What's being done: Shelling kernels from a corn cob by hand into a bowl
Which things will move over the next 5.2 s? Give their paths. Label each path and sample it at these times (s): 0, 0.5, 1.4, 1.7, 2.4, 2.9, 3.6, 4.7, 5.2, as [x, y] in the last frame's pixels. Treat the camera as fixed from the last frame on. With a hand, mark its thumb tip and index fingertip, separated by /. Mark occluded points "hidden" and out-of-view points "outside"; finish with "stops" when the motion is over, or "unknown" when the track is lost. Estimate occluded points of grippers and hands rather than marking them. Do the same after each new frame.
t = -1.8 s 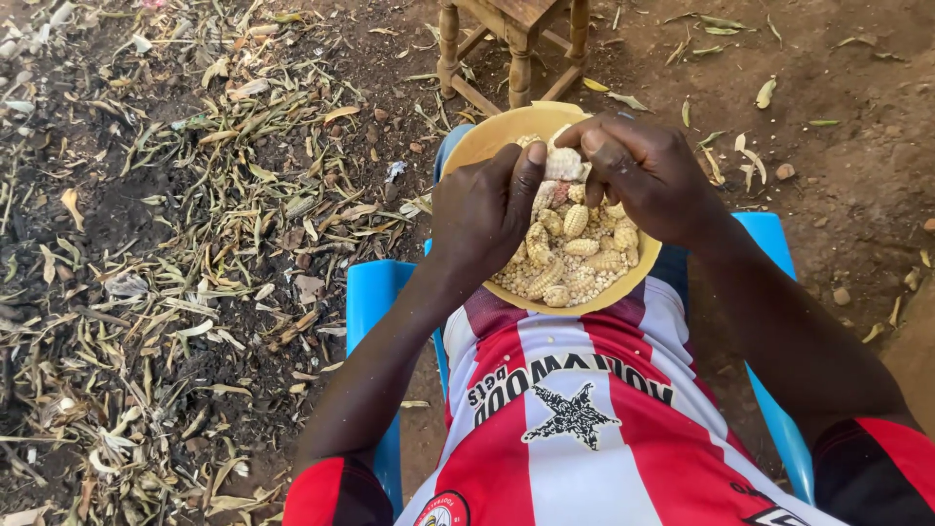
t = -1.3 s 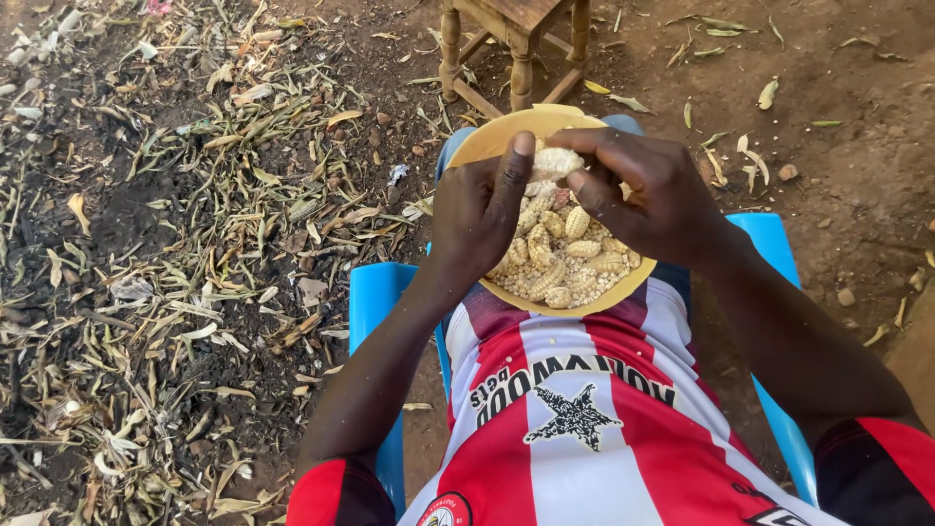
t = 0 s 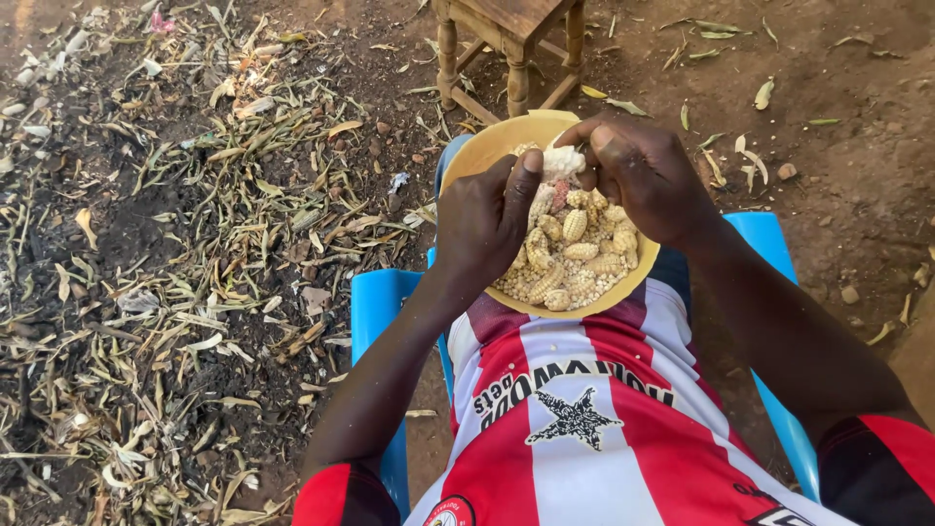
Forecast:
left hand: [538, 156]/[525, 201] [555, 174]/[538, 212] [562, 186]/[551, 153] [549, 186]/[556, 146] [544, 187]/[554, 148] [549, 193]/[553, 139] [540, 185]/[547, 146] [527, 171]/[553, 139] [531, 170]/[548, 126]
right hand: [599, 134]/[566, 144] [584, 145]/[586, 182] [584, 145]/[567, 142] [585, 139]/[566, 138] [581, 157]/[568, 138] [588, 136]/[572, 124] [578, 148]/[565, 129] [577, 154]/[560, 125] [566, 172]/[563, 122]

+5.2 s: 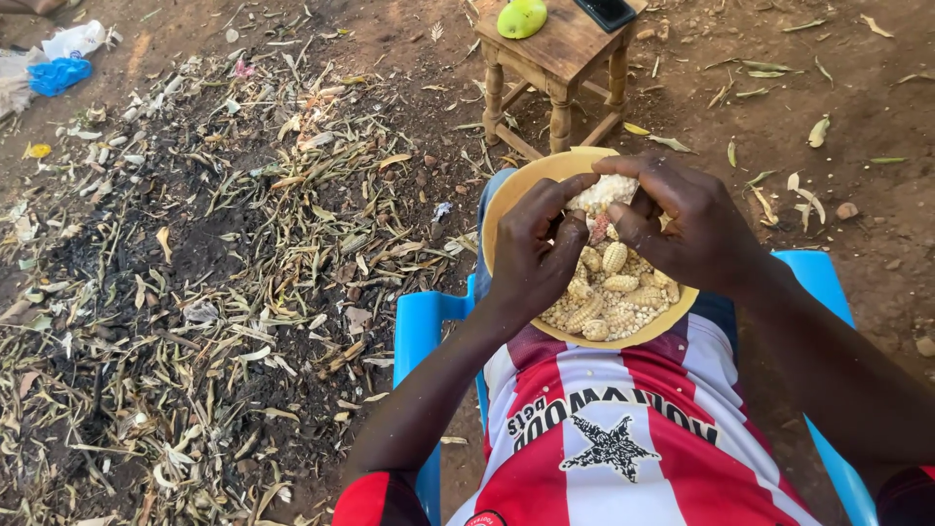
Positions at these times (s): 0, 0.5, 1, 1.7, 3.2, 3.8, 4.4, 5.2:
left hand: [574, 205]/[592, 167] [589, 214]/[600, 177] [573, 202]/[590, 175] [585, 208]/[581, 185] [493, 199]/[458, 163] [567, 218]/[565, 153] [597, 220]/[594, 165] [611, 228]/[620, 174]
right hand: [608, 208]/[606, 163] [614, 199]/[597, 157] [624, 192]/[598, 146] [618, 200]/[613, 150] [577, 249]/[543, 249] [609, 208]/[582, 185] [622, 203]/[605, 169] [632, 198]/[598, 195]

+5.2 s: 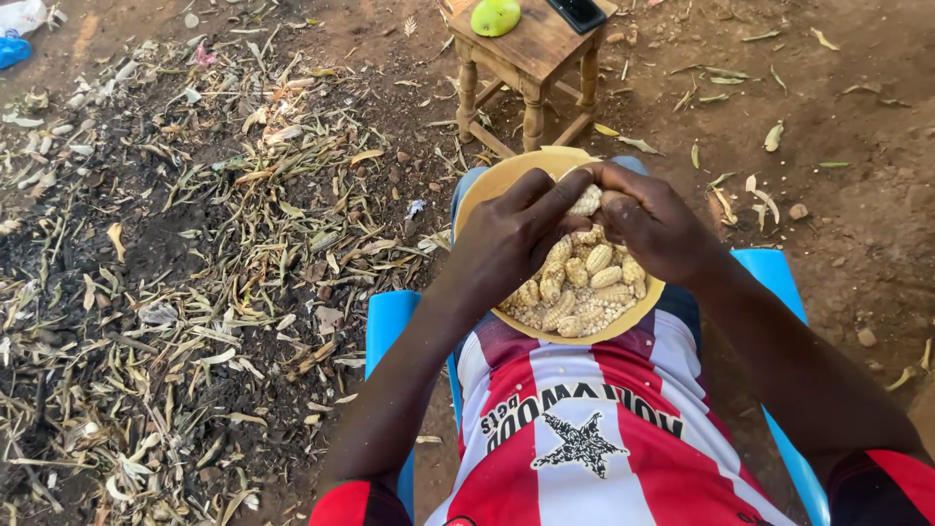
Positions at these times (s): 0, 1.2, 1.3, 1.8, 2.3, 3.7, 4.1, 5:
small white corn cob: [583, 199] [579, 195] [578, 191] [576, 180] stops
left hand: [584, 224]/[593, 171] [578, 210]/[585, 169] [573, 207]/[584, 165] [571, 205]/[577, 152] [575, 210]/[582, 154] [577, 211]/[586, 160] [575, 211]/[579, 161] [575, 210]/[577, 159]
right hand: [604, 195]/[571, 192] [588, 193]/[564, 176] [593, 188]/[564, 169] [583, 195]/[556, 174] [595, 184]/[571, 153] [591, 182]/[560, 170] [588, 193]/[557, 163] [592, 195]/[557, 171]

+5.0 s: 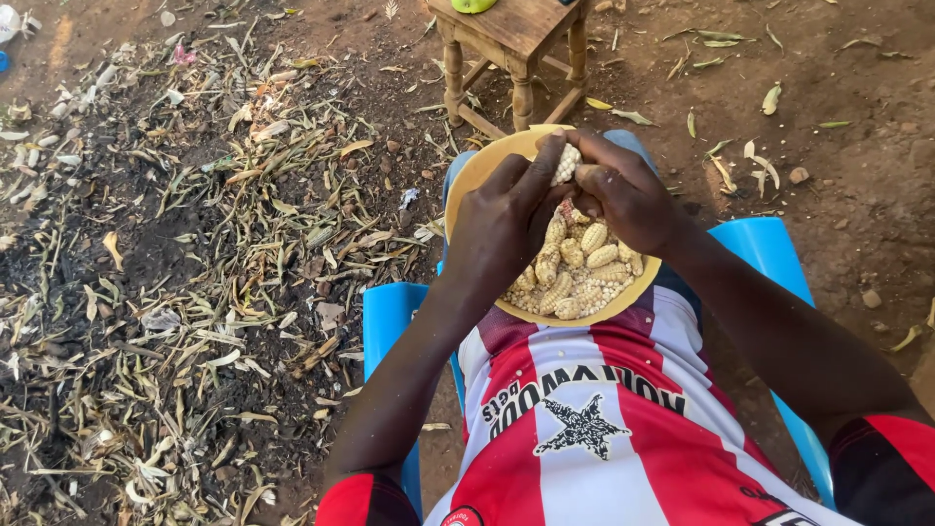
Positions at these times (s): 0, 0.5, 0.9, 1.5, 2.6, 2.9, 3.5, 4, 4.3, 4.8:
left hand: [563, 190]/[562, 136] [563, 191]/[561, 138] [561, 195]/[565, 142] [554, 195]/[552, 134] [554, 192]/[560, 135] [544, 196]/[562, 141] [544, 190]/[555, 139] [546, 196]/[550, 134] [548, 199]/[555, 135] [544, 197]/[544, 129]
right hand: [580, 173]/[543, 150] [579, 181]/[541, 152] [574, 180]/[538, 158] [566, 179]/[536, 140] [568, 185]/[538, 151] [567, 180]/[540, 162] [569, 185]/[534, 150] [561, 188]/[535, 143] [555, 182]/[532, 139] [552, 189]/[532, 138]

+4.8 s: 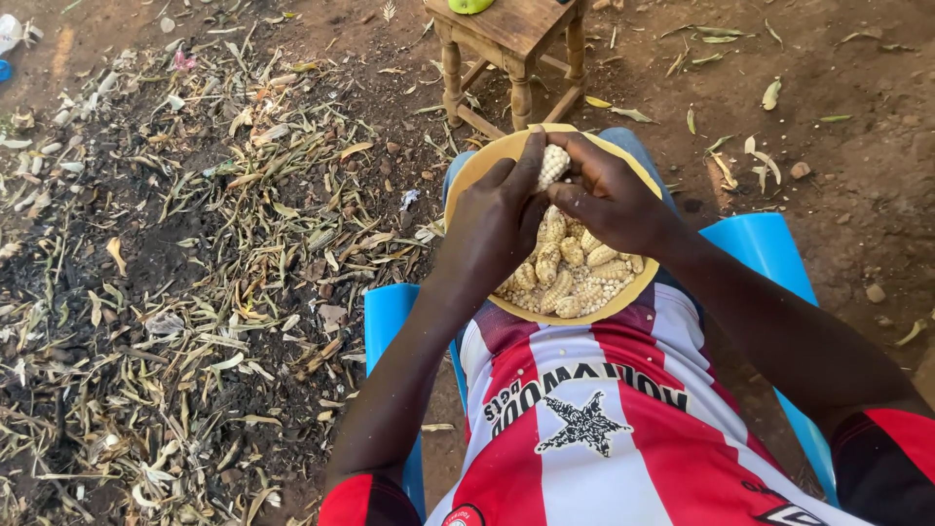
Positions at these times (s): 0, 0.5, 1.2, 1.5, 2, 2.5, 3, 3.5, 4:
left hand: [541, 196]/[540, 128] [540, 198]/[549, 132] [542, 200]/[541, 134] [545, 199]/[542, 143] [540, 199]/[540, 138] [548, 200]/[540, 133] [551, 205]/[547, 132] [543, 215]/[548, 141] [542, 201]/[541, 139]
right hand: [550, 188]/[528, 138] [564, 191]/[542, 152] [561, 190]/[538, 145] [553, 187]/[545, 136] stops

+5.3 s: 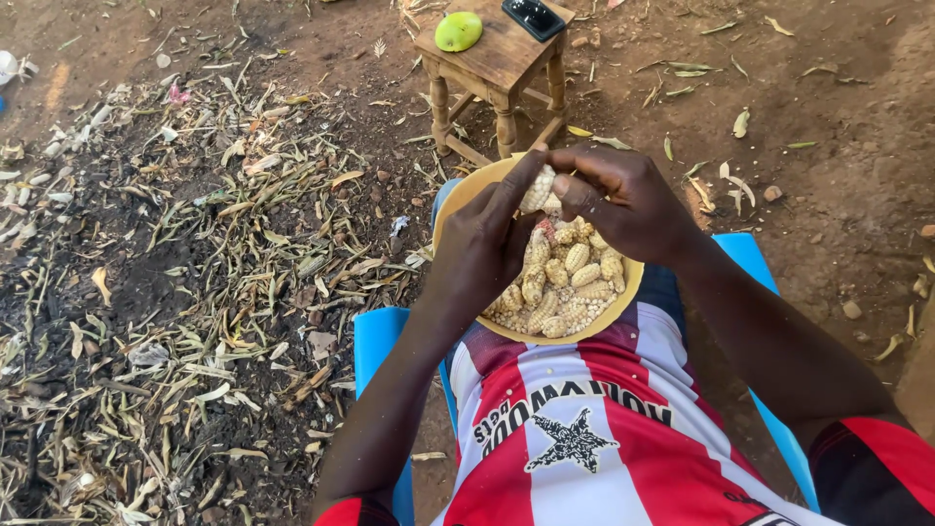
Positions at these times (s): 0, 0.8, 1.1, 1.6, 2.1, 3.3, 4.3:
left hand: [540, 215]/[542, 144] [540, 220]/[545, 163] [537, 218]/[540, 155] [529, 218]/[544, 165] [530, 219]/[543, 162] [536, 222]/[540, 159] [545, 226]/[535, 162]

